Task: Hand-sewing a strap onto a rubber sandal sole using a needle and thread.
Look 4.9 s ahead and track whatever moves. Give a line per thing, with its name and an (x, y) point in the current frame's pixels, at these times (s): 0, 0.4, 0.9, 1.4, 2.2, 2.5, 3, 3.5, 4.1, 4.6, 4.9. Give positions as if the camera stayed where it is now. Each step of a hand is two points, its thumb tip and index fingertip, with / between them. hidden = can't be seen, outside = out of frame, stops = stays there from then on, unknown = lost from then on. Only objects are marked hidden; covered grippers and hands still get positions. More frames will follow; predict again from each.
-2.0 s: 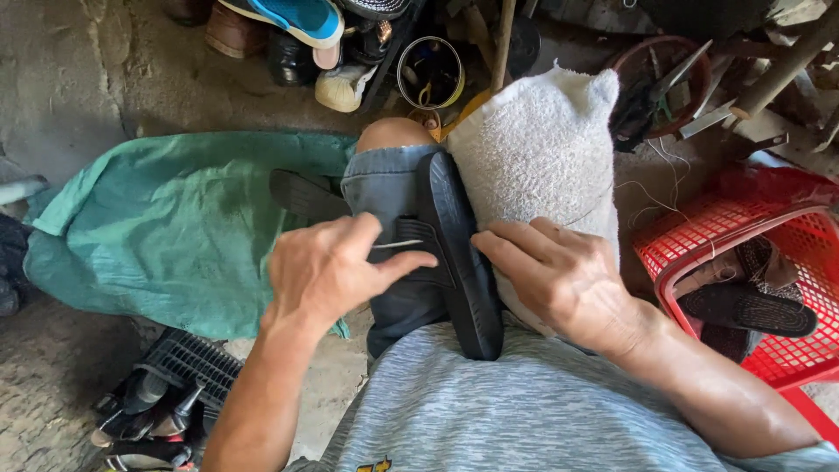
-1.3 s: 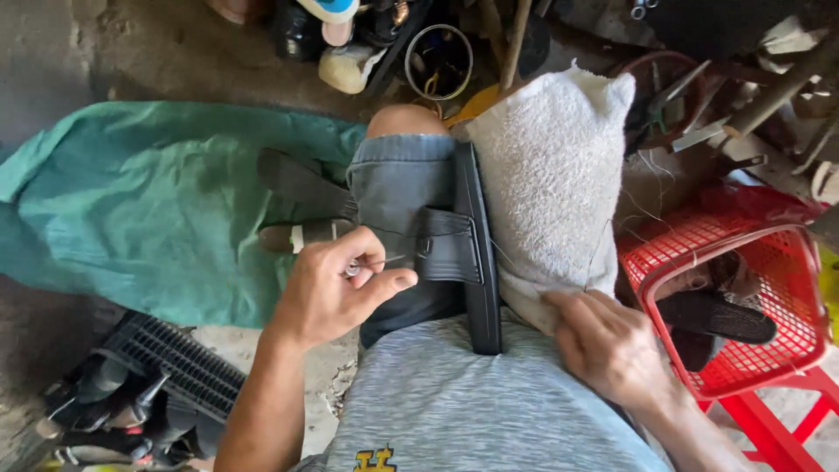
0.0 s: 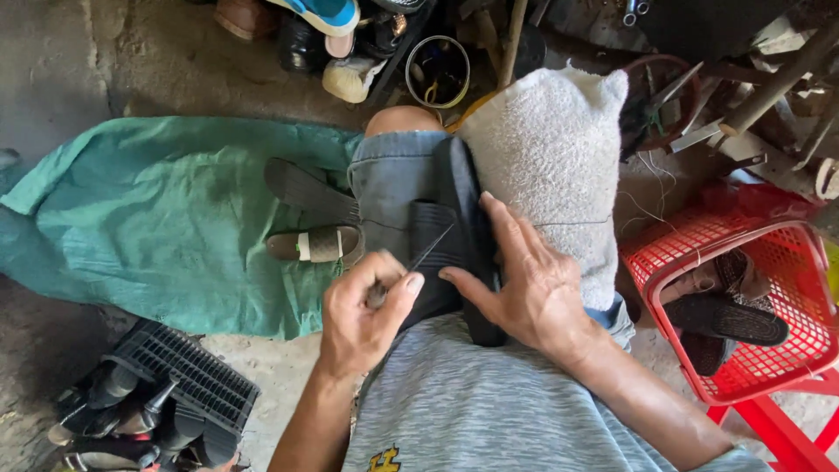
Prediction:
metal sewing awl: (412, 266) (408, 254) (404, 237) (343, 309) (413, 349) (405, 347) (401, 328) (422, 291) (447, 246) (451, 238) (458, 232)
thin dark sewing thread: (393, 227) (387, 225) (570, 221) (552, 279) hidden hidden (589, 256) (595, 260) stops
left hand: (416, 275)/(398, 299) (394, 251)/(408, 254) (401, 241)/(411, 234) (379, 313)/(382, 315) (450, 351)/(457, 348) (452, 347)/(456, 339) (441, 323)/(453, 315) (364, 297)/(374, 266) (412, 281)/(436, 250) (409, 273)/(447, 240) (411, 253)/(454, 233)
right hand: (447, 272)/(491, 198) (518, 281)/(528, 296) (484, 271)/(490, 233) (612, 309)/(597, 291) (503, 255)/(514, 240) (541, 273)/(531, 262) (514, 268)/(502, 243) (458, 294)/(494, 227) (453, 279)/(494, 223) stops

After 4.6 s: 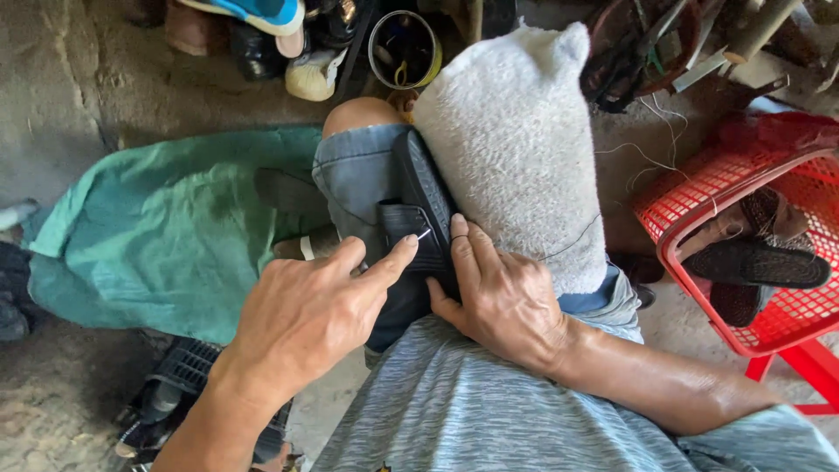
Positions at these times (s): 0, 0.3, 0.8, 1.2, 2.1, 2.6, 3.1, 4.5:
black rubber slide sandal: (427, 228) (425, 223) (425, 223) (427, 244) (436, 254) (441, 262) (448, 255) (437, 237)
metal sewing awl: (418, 237) (425, 229) (386, 237) (349, 249) (362, 258) (387, 259) hidden (334, 275)
thin dark sewing thread: (574, 240) (574, 240) (574, 240) (598, 231) (527, 196) (475, 261) (469, 219) (359, 208)
left hand: (380, 280)/(413, 240) (380, 258)/(419, 232) (383, 237)/(423, 226) (352, 243)/(382, 239) (351, 252)/(404, 247) (387, 257)/(421, 243) (403, 245)/(422, 242) (378, 288)/(320, 289)
right hand: (430, 276)/(455, 217) (432, 271)/(457, 213) (422, 277)/(451, 215) (476, 268)/(471, 249) (587, 202)/(577, 193) (503, 323)/(487, 317) (474, 256)/(460, 222) (488, 269)/(473, 258)

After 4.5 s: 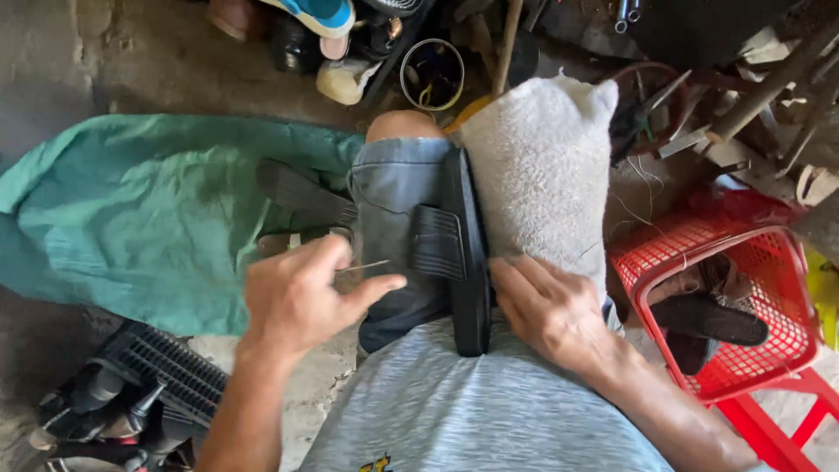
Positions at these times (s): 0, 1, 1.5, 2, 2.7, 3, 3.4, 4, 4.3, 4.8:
metal sewing awl: (358, 267) (391, 279) (393, 278) (396, 277) (422, 303) (418, 308) (412, 314) (429, 268) (421, 252) (419, 246)
thin dark sewing thread: (387, 210) (391, 211) (384, 210) (388, 212) (464, 255) (449, 257) (449, 264) (450, 258) (446, 243) (446, 241)
left hand: (399, 286)/(341, 279) (422, 274)/(422, 284) (454, 252)/(448, 239) (427, 275)/(433, 275) (469, 287)/(470, 295) (458, 297)/(445, 318) (458, 302)/(456, 311) (432, 249)/(410, 251) (421, 235)/(409, 224) (419, 229)/(419, 216)
right hand: (505, 284)/(492, 272) (465, 320)/(494, 242) (468, 320)/(492, 243) (468, 320)/(490, 244) (467, 318)/(486, 247) (467, 318)/(481, 251) (466, 316)/(483, 251) stops

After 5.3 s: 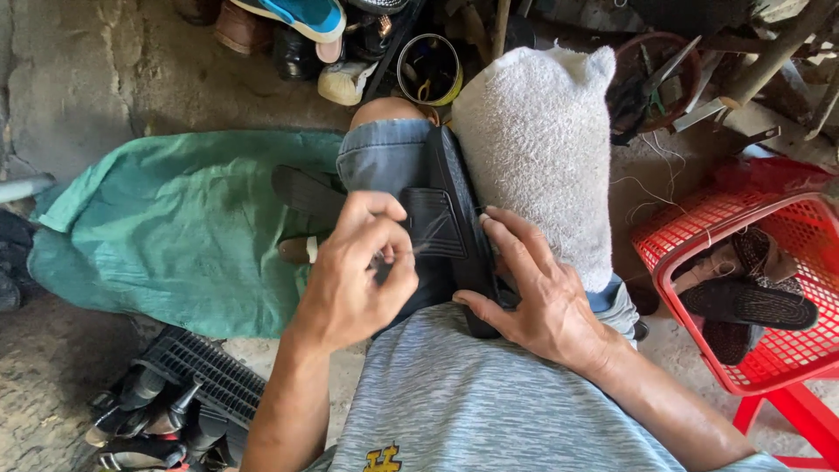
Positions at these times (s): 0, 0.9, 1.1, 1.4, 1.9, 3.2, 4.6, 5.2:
black rubber slide sandal: (456, 229) (456, 231) (456, 231) (456, 231) (456, 231) (457, 225) (447, 220) (444, 255)
metal sewing awl: (400, 257) (349, 296) (359, 298) (373, 307) (396, 301) (441, 239) (408, 232) (373, 261)
thin dark sewing thread: (431, 232) (433, 273) (437, 269) (431, 265) hidden (585, 264) (585, 264) (503, 234)
left hand: (409, 256)/(404, 259) (365, 302)/(374, 316) (377, 305)/(388, 318) (402, 299)/(410, 309) (424, 277)/(420, 280) (404, 276)/(431, 242) (403, 237)/(442, 225) (379, 257)/(418, 257)
right hand: (462, 296)/(484, 221) (638, 305)/(621, 295) (675, 248)/(682, 244) (501, 252)/(504, 224) (499, 254)/(489, 221) (449, 284)/(485, 220) (437, 287)/(472, 226) (523, 204)/(520, 197)

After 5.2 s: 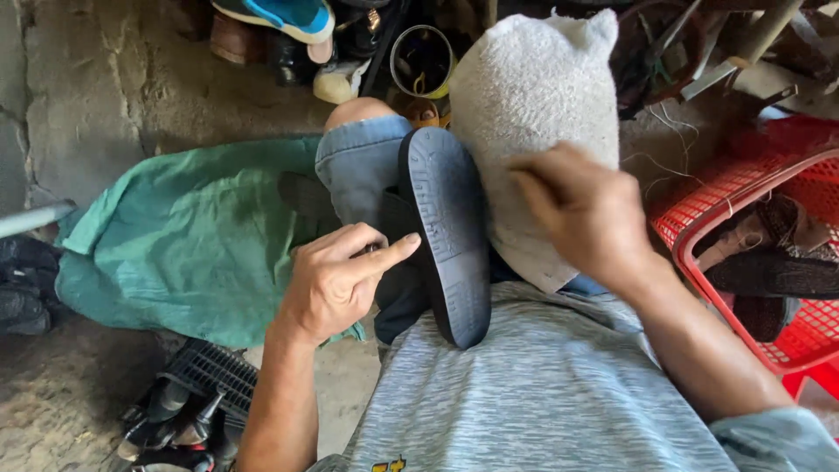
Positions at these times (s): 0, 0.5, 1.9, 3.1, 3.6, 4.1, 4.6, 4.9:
black rubber slide sandal: (444, 236) (454, 233) (469, 207) (466, 205) (466, 205) (463, 209) (466, 211) (473, 213)
metal sewing awl: (372, 248) (394, 234) hidden (399, 236) (446, 229) (444, 229) (442, 230) (462, 229)
thin dark sewing thread: (505, 210) (587, 171) hidden (538, 235) (384, 206) (382, 206) (455, 224) (474, 228)
left hand: (379, 244)/(417, 239) (395, 241)/(437, 231) (434, 211)/(451, 212) (422, 244)/(387, 256) (437, 223)/(433, 206) (450, 250)/(424, 279) (428, 211)/(434, 201) (442, 208)/(443, 207)
right hand: (522, 176)/(519, 169) (519, 214)/(504, 182) (492, 202)/(480, 186) (567, 270)/(549, 256) (629, 296)/(635, 312) (471, 266)/(497, 184) (476, 268)/(495, 200) (479, 284)/(499, 207)

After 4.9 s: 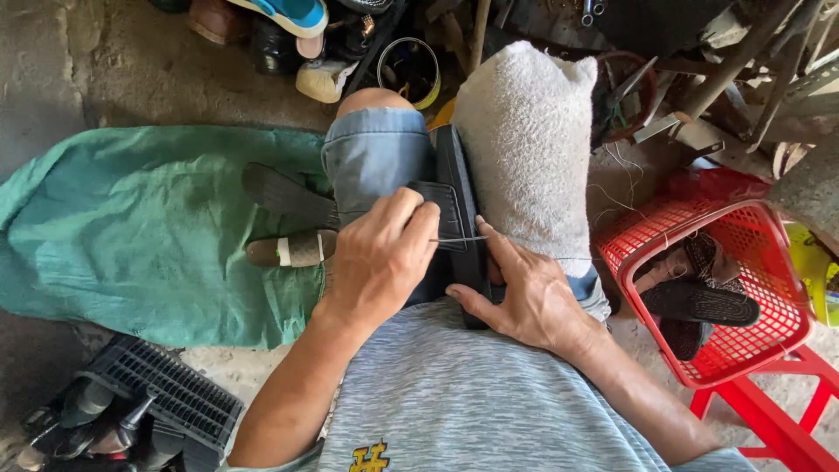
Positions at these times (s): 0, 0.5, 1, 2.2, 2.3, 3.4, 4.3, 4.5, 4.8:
black rubber slide sandal: (458, 226) (456, 226) (456, 219) (457, 219) (457, 219) (453, 216) (446, 216) stops
metal sewing awl: (448, 240) (390, 275) (342, 307) (417, 292) (419, 290) (442, 242) (448, 229) stops
thin dark sewing thread: (459, 240) (445, 239) (423, 263) hidden hidden (453, 225) hidden hidden hidden
left hand: (430, 218)/(432, 217) (424, 273)/(430, 270) (385, 314)/(387, 319) (453, 270)/(448, 249) (455, 269)/(452, 248) (405, 276)/(431, 247) (408, 258)/(438, 227) (408, 264)/(436, 229) (400, 263)/(438, 229)
right hand: (457, 294)/(480, 222) (463, 294)/(482, 227) (567, 287)/(580, 317) (490, 250)/(488, 218) (488, 246)/(483, 213) (447, 286)/(485, 217) (449, 277)/(482, 220) stops

